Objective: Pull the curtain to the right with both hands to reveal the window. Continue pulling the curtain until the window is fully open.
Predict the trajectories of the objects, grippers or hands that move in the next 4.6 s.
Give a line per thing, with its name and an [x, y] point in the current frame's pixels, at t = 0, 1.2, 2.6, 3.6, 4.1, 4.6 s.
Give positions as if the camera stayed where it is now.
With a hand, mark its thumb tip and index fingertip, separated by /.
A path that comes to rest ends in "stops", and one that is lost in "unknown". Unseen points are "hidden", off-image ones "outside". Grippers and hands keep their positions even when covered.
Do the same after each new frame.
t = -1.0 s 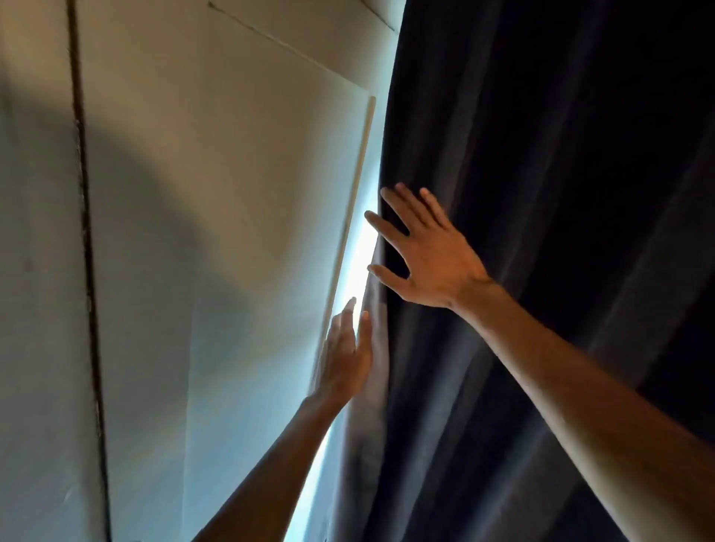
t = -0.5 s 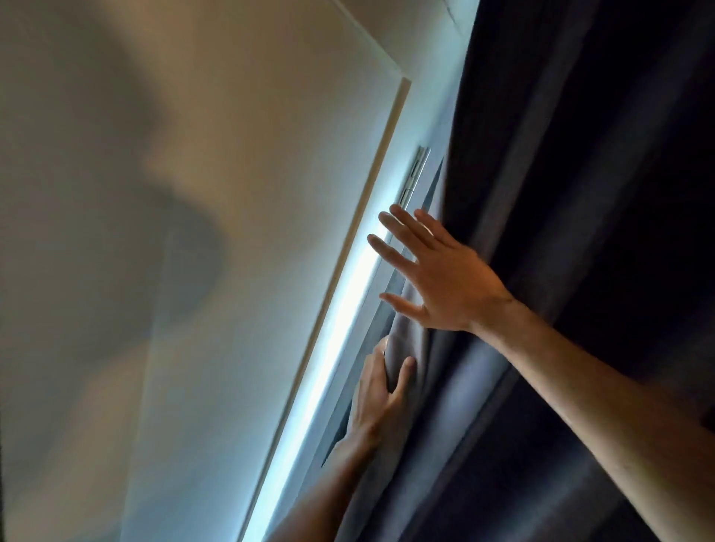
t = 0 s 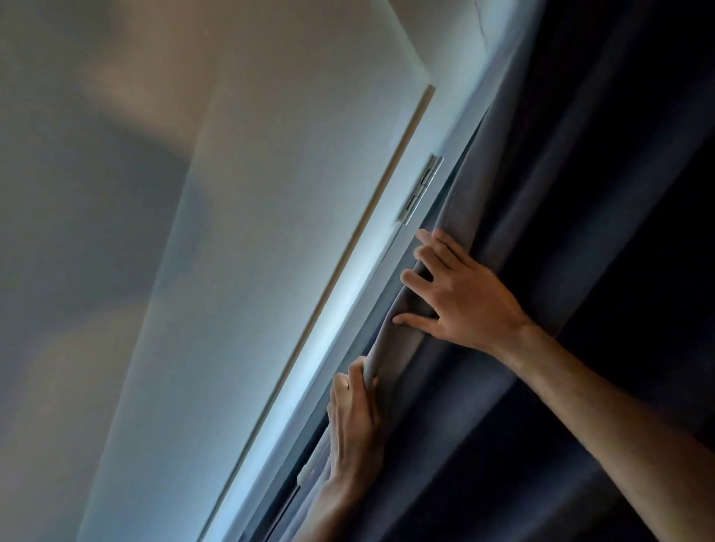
dark grey curtain: [547, 302] [640, 402] hidden hidden hidden hidden
left hand: [376, 377]/[375, 368] [391, 410]/[400, 409] unknown
right hand: [395, 311]/[413, 273] [453, 346]/[498, 303] unknown

